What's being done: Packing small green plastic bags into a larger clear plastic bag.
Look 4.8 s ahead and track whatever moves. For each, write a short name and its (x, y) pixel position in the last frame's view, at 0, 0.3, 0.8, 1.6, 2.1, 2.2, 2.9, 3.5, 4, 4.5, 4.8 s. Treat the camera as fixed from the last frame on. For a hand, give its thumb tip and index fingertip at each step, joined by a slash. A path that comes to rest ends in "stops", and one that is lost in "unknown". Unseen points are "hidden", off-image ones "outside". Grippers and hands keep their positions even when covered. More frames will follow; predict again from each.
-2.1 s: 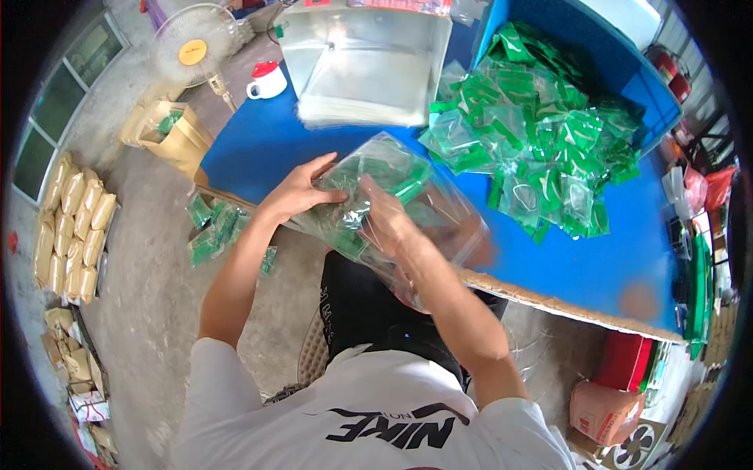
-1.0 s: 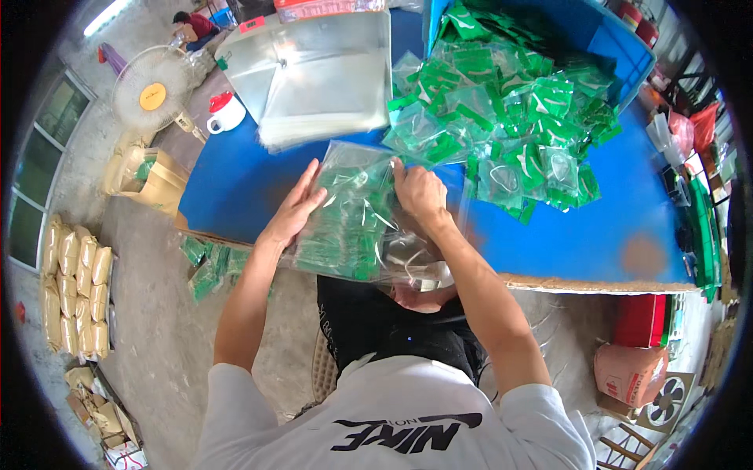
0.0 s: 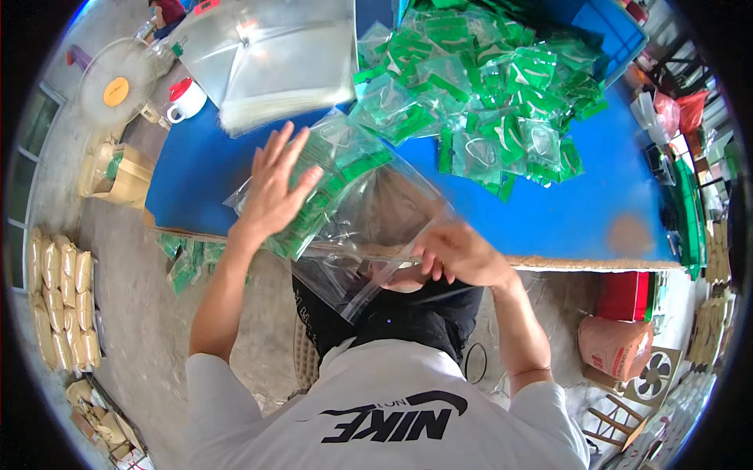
large clear plastic bag with green packets: (339, 204) (341, 207) (330, 203) (341, 211) (299, 184) (271, 181) (252, 167) stops
stack of small green plastic bags: hidden hidden hidden hidden (377, 115) (384, 127) (353, 229) (341, 261) (344, 248) (378, 252) (354, 255)
left hand: (319, 173)/(304, 129) (296, 167)/(286, 134) (310, 127)/(306, 128) (345, 176)/(338, 134) (302, 199)/(302, 152) (278, 188)/(281, 144) (356, 248)/(362, 243) (347, 281)/(347, 265) (339, 264)/(330, 248) (362, 274)/(355, 260) (356, 272)/(359, 255)
right hand: (426, 236)/(420, 251) (413, 215)/(401, 214) (334, 207)/(365, 156) (406, 266)/(401, 250) (377, 129)/(398, 95) (383, 141)/(404, 108) (376, 191)/(385, 162) (401, 263)/(393, 223) (402, 224)/(410, 171) (417, 215)/(407, 220) (417, 253)/(413, 217)

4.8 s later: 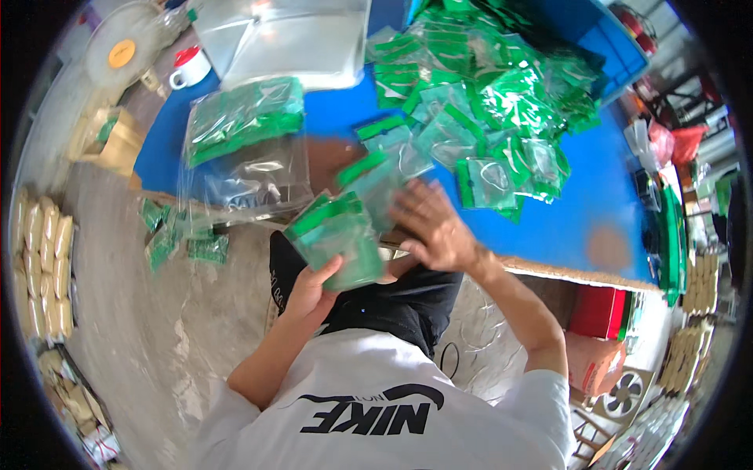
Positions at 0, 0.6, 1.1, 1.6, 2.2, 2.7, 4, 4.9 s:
stack of small green plastic bags: (338, 241) (336, 231) (359, 243) (356, 242) (371, 240) (324, 231) (334, 253) (373, 249)
left hand: (338, 257)/(343, 242) (342, 256)/(342, 240) (362, 274)/(363, 250) (358, 272)/(357, 246) (348, 268)/(355, 243) (321, 262)/(324, 240) (332, 288)/(345, 256) (366, 268)/(371, 252)
right hand: (400, 244)/(399, 209) (410, 186)/(424, 160) (429, 225)/(441, 198) (435, 257)/(454, 221) (491, 155)/(502, 152) (445, 164)/(456, 138) (429, 238)/(427, 230) (455, 200)/(461, 196)

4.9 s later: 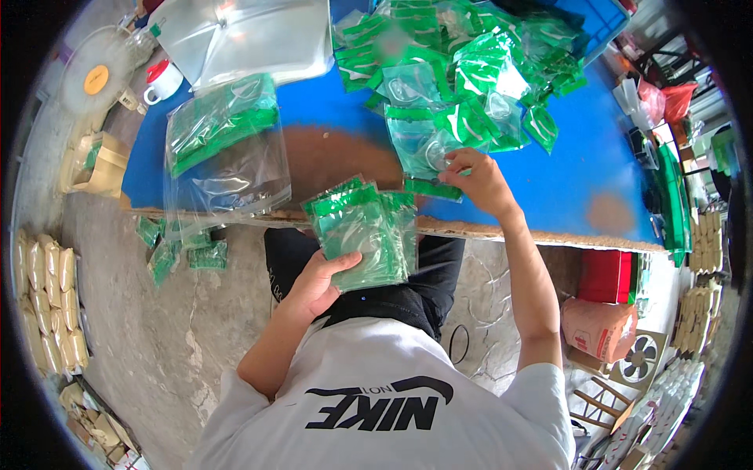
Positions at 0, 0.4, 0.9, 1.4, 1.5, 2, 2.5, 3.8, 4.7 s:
stack of small green plastic bags: (362, 234) (370, 248) (370, 260) (325, 222) (325, 228) (328, 218) (329, 227) (328, 226) (320, 227)
left hand: (357, 254)/(362, 238) (333, 225)/(368, 229) (346, 283)/(365, 260) (327, 254)/(326, 232) (322, 261)/(323, 239) (332, 252)/(333, 231) (320, 262)/(331, 239) (327, 259)/(326, 235) (315, 266)/(319, 238)
right hand: (443, 175)/(448, 170) (424, 219)/(422, 209) (399, 284)/(383, 268) (399, 222)/(393, 195) (401, 209)/(400, 186) (403, 159)/(409, 147) (427, 169)/(427, 168) (398, 169)/(403, 154) (388, 179)/(395, 151)

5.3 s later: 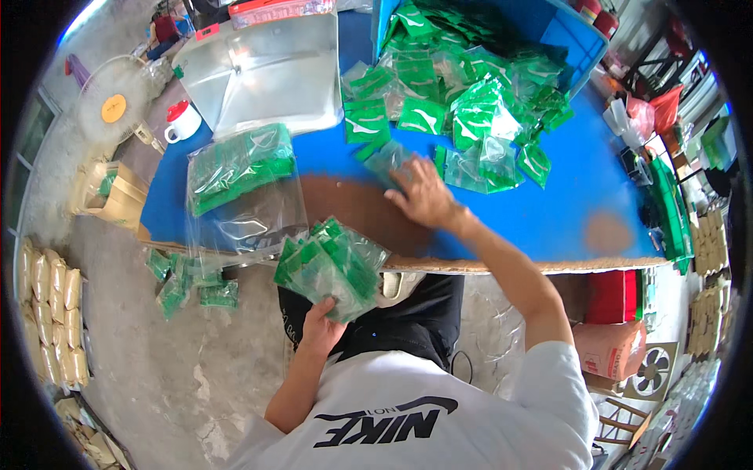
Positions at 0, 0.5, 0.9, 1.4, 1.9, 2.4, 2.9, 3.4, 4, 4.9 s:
stack of small green plastic bags: (331, 268) (333, 267) (333, 262) (330, 268) (336, 275) (338, 278) (314, 266) (351, 232) (373, 193) (372, 186)
left hand: (328, 299)/(332, 275) (328, 305)/(333, 278) (331, 299)/(337, 274) (333, 300)/(336, 274) (334, 311)/(338, 283) (329, 318)/(338, 289) (303, 311)/(320, 283) (341, 269)/(346, 240) (376, 237)/(343, 168) (370, 228)/(326, 159)
right hand: (388, 195)/(395, 172) (409, 212)/(423, 190) (393, 231)/(386, 218) (374, 245)/(364, 230) (409, 139)/(421, 116) (346, 138)/(367, 114) (424, 247)/(420, 230) (414, 248)/(413, 206) (376, 234)/(402, 168) (370, 237)/(396, 169)

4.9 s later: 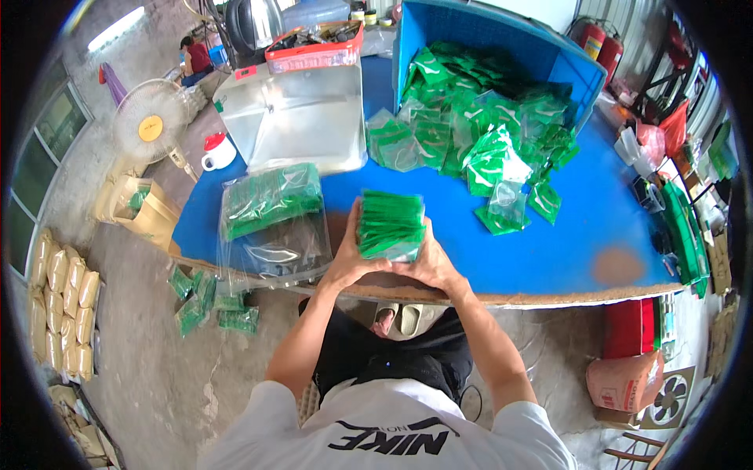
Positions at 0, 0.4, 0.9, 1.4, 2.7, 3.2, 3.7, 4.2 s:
large clear plastic bag with green packets: (274, 223) (274, 223) (274, 223) (274, 223) (274, 223) (298, 242) (311, 243) (331, 248)
stack of small green plastic bags: (391, 226) (388, 236) (374, 246) (366, 282) (439, 233) (377, 259) (369, 254) (347, 232)
left hand: (388, 263)/(351, 200) (385, 247)/(359, 209) (387, 278)/(383, 242) (348, 245)/(372, 232) (236, 238)/(234, 224) (327, 240)/(331, 233) (340, 227)/(339, 225) (344, 212)/(330, 197)
right hand: (388, 271)/(413, 211) (386, 273)/(408, 222) (383, 282)/(408, 241) (406, 276)/(359, 292) (449, 245)/(460, 220) (402, 261)/(383, 249) (358, 252)/(371, 237) (350, 221)/(344, 219)

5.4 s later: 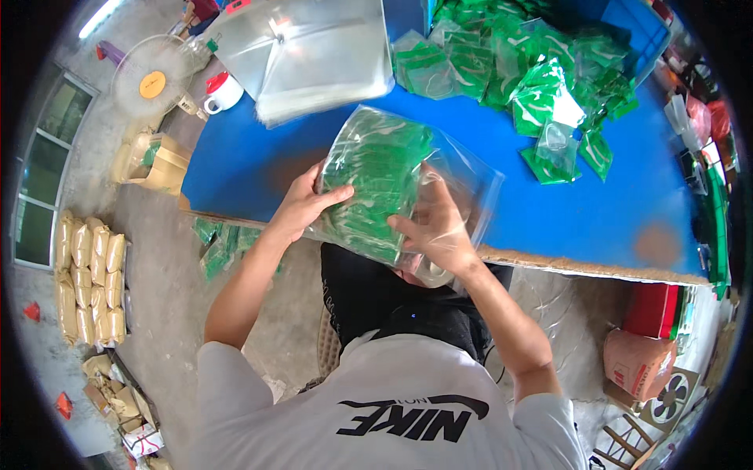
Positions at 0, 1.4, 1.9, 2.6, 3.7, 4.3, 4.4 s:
large clear plastic bag with green packets: (400, 194) (444, 194) (443, 191) (448, 191) (433, 191) (441, 186) (441, 184)
left hand: (351, 193)/(345, 163) (390, 176)/(371, 138) (445, 195)/(448, 148) (441, 183)/(443, 143) (445, 124)/(427, 107) (451, 134)/(428, 109) (459, 136)/(436, 108)
right hand: (399, 218)/(433, 169) (416, 243)/(412, 238) (598, 411)/(595, 410) (547, 378)/(529, 373) (457, 212)/(481, 180) (470, 215)/(492, 189) (470, 259)/(476, 234)

